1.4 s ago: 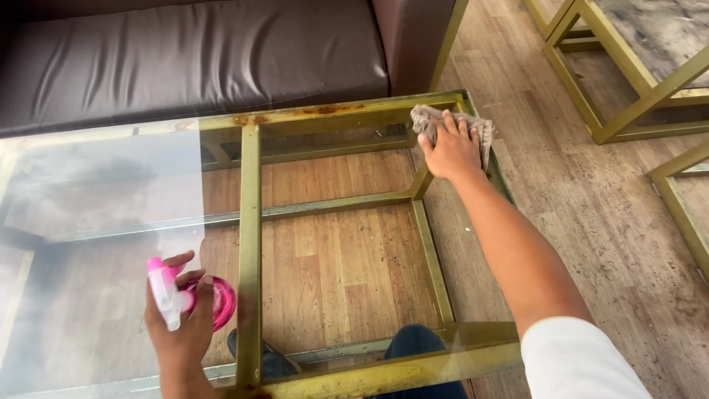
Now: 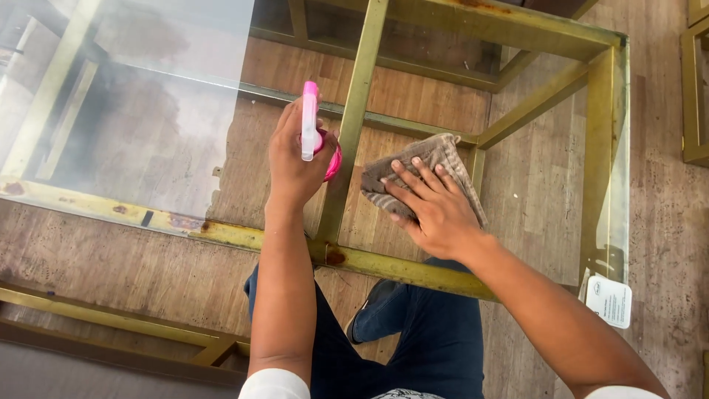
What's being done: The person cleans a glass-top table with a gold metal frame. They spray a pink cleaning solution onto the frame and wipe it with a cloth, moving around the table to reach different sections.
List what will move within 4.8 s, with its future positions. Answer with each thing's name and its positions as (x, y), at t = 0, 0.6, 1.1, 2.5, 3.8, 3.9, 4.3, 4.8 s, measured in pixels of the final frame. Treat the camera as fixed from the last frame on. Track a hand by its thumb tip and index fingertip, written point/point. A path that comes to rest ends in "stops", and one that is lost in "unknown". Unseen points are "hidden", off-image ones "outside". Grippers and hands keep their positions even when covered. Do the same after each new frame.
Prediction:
pink spray bottle: (318, 142) (334, 173) (359, 236) (288, 223) (303, 207) (305, 208) stops
brown cleaning cloth: (424, 183) (437, 120) (520, 256) (566, 121) (433, 244) (417, 204) (391, 131) (415, 203)
left hand: (330, 136)/(318, 98) (364, 168)/(358, 149) (394, 228)/(382, 221) (309, 204)/(290, 178) (322, 197)/(301, 190) (322, 196)/(302, 197) stops
right hand: (389, 216)/(382, 181) (400, 143)/(405, 114) (487, 281)/(491, 244) (524, 119)/(533, 100) (397, 279)/(384, 244) (383, 234)/(376, 201) (354, 163)/(353, 132) (379, 233)/(372, 200)

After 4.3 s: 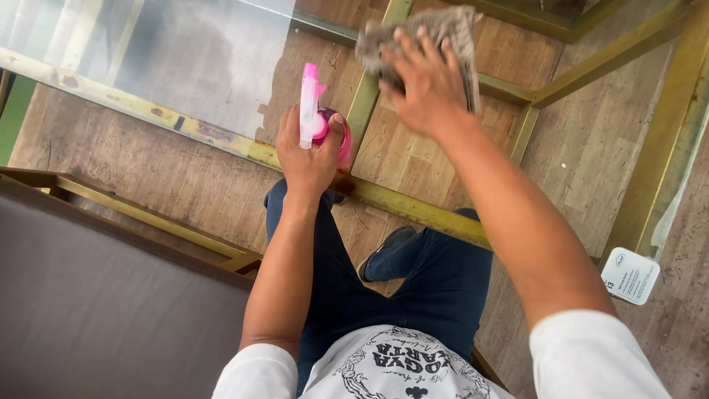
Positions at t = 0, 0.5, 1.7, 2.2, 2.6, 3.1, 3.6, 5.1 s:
brown cleaning cloth: (423, 55) (436, 138) (456, 20) (509, 198) (516, 49) (527, 186) (523, 111) (533, 168)
left hand: (337, 114)/(320, 116) (339, 114)/(320, 118) (344, 114)/(328, 108) (343, 118)/(329, 109) (344, 114)/(331, 108) (340, 115)/(331, 110) (343, 109)/(321, 111) (343, 108)/(318, 95)
right hand: (378, 88)/(382, 54) (393, 164)/(391, 130) (410, 31)/(421, 3) (466, 224)/(473, 188) (486, 62)/(501, 31) (480, 199)/(493, 168) (474, 121)/(491, 92) (482, 178)/(496, 148)

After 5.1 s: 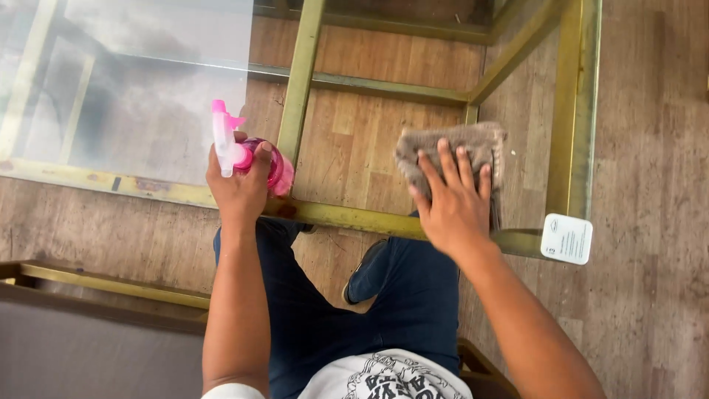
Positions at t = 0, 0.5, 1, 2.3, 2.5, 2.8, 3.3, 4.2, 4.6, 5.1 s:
pink spray bottle: (246, 156) (253, 155) (299, 167) (298, 165) (297, 166) (298, 168) (298, 162) (298, 164) (304, 161) (306, 159)
brown cleaning cloth: (454, 168) (493, 103) (478, 184) (556, 139) (539, 166) (562, 105) (472, 186) (573, 144) (442, 112) (507, 163)
left hand: (272, 144)/(249, 136) (274, 144)/(251, 137) (324, 165)/(307, 153) (328, 163)/(309, 147) (323, 160)/(304, 149) stops
right hand: (411, 185)/(421, 157) (444, 102)/(463, 79) (437, 193)/(449, 166) (517, 126)/(540, 112) (494, 158)/(516, 139) (522, 90)/(545, 77) (427, 207)/(433, 177) (553, 158)/(580, 144) (396, 120)/(406, 94) (468, 175)/(484, 149)

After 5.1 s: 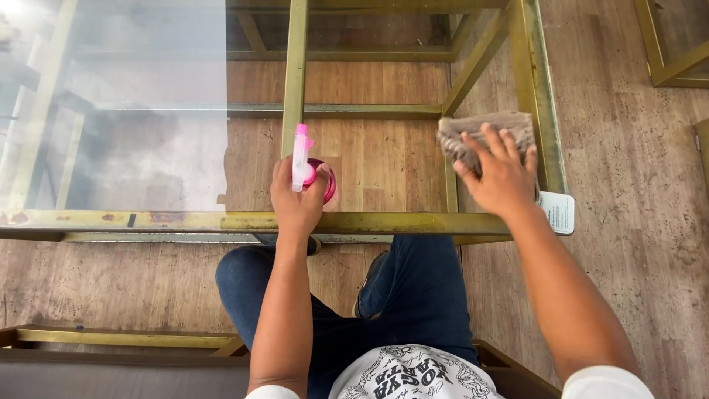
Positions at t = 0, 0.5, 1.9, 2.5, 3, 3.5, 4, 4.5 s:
pink spray bottle: (310, 172) (307, 176) (259, 271) (255, 269) (204, 261) (182, 266) (57, 170) (23, 144)
brown cleaning cloth: (490, 146) (397, 191) (391, 177) (392, 178) (389, 176) (383, 180) (282, 73) (268, 160)
left hand: (325, 168)/(308, 160) (322, 169)/(300, 153) (262, 245)/(259, 243) (249, 235)/(252, 246) (184, 229)/(192, 243) (170, 241)/(166, 237) (44, 152)/(44, 144) (11, 128)/(3, 123)
right hand: (458, 163)/(467, 139) (363, 231)/(357, 203) (364, 206)/(364, 173) (365, 206)/(365, 173) (364, 207)/(364, 173) (358, 211)/(352, 181) (251, 94)/(251, 72) (241, 186)/(241, 158)

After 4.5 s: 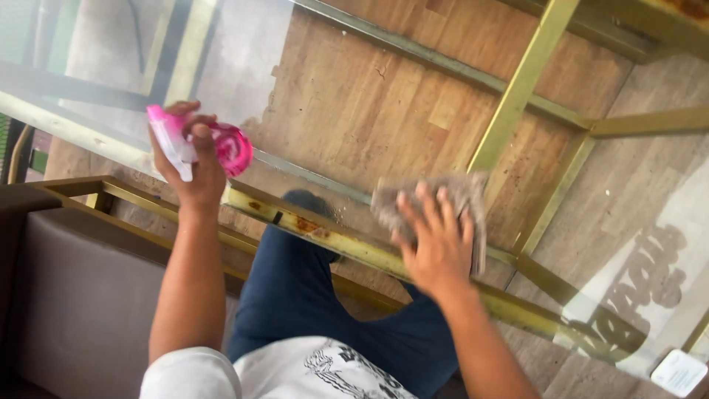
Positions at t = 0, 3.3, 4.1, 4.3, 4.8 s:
pink spray bottle: (207, 146) (186, 144) (187, 140) (188, 140) (195, 138)
brown cleaning cloth: (432, 216) (402, 132) (410, 143) (317, 219) (348, 84)
left hand: (201, 130)/(187, 110) (198, 135)/(193, 114) (201, 134)/(198, 112) stops
right hand: (394, 233)/(401, 195) (336, 108)/(363, 81) (361, 145)/(383, 110) (281, 235)/(284, 198) (296, 89)/(313, 56)

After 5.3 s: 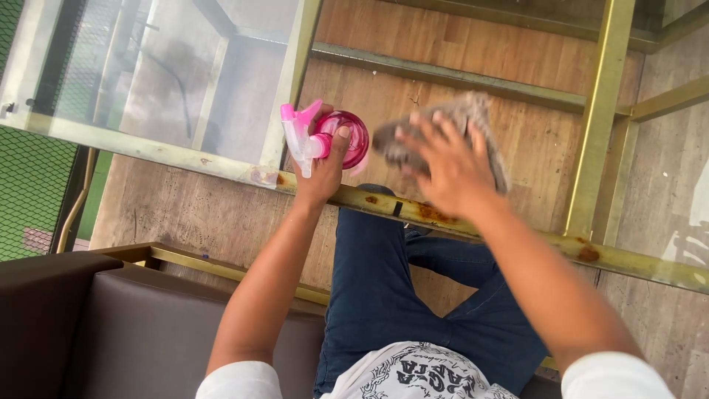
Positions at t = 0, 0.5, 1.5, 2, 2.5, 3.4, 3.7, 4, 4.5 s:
pink spray bottle: (327, 142) (324, 141) (295, 151) (325, 259) (336, 259) (270, 230) (188, 170) (192, 167) (186, 165)
brown cleaning cloth: (443, 142) (426, 119) (403, 120) (458, 205) (460, 205) (447, 206) (362, 159) (355, 23) (357, 171)
left hand: (346, 127)/(333, 107) (338, 127)/(319, 100) (304, 139)/(273, 105) (349, 258)/(330, 214) (347, 236)/(336, 223) (276, 209)/(258, 186) (187, 142)/(174, 128) (189, 142)/(166, 127) (178, 143)/(154, 133)
right hand: (403, 168)/(397, 131) (384, 155)/(375, 117) (369, 160)/(353, 125) (426, 242)/(417, 203) (425, 241)/(418, 202) (409, 245)/(400, 210) (329, 189)/(316, 153) (311, 37)/(313, 7) (351, 210)/(319, 185)

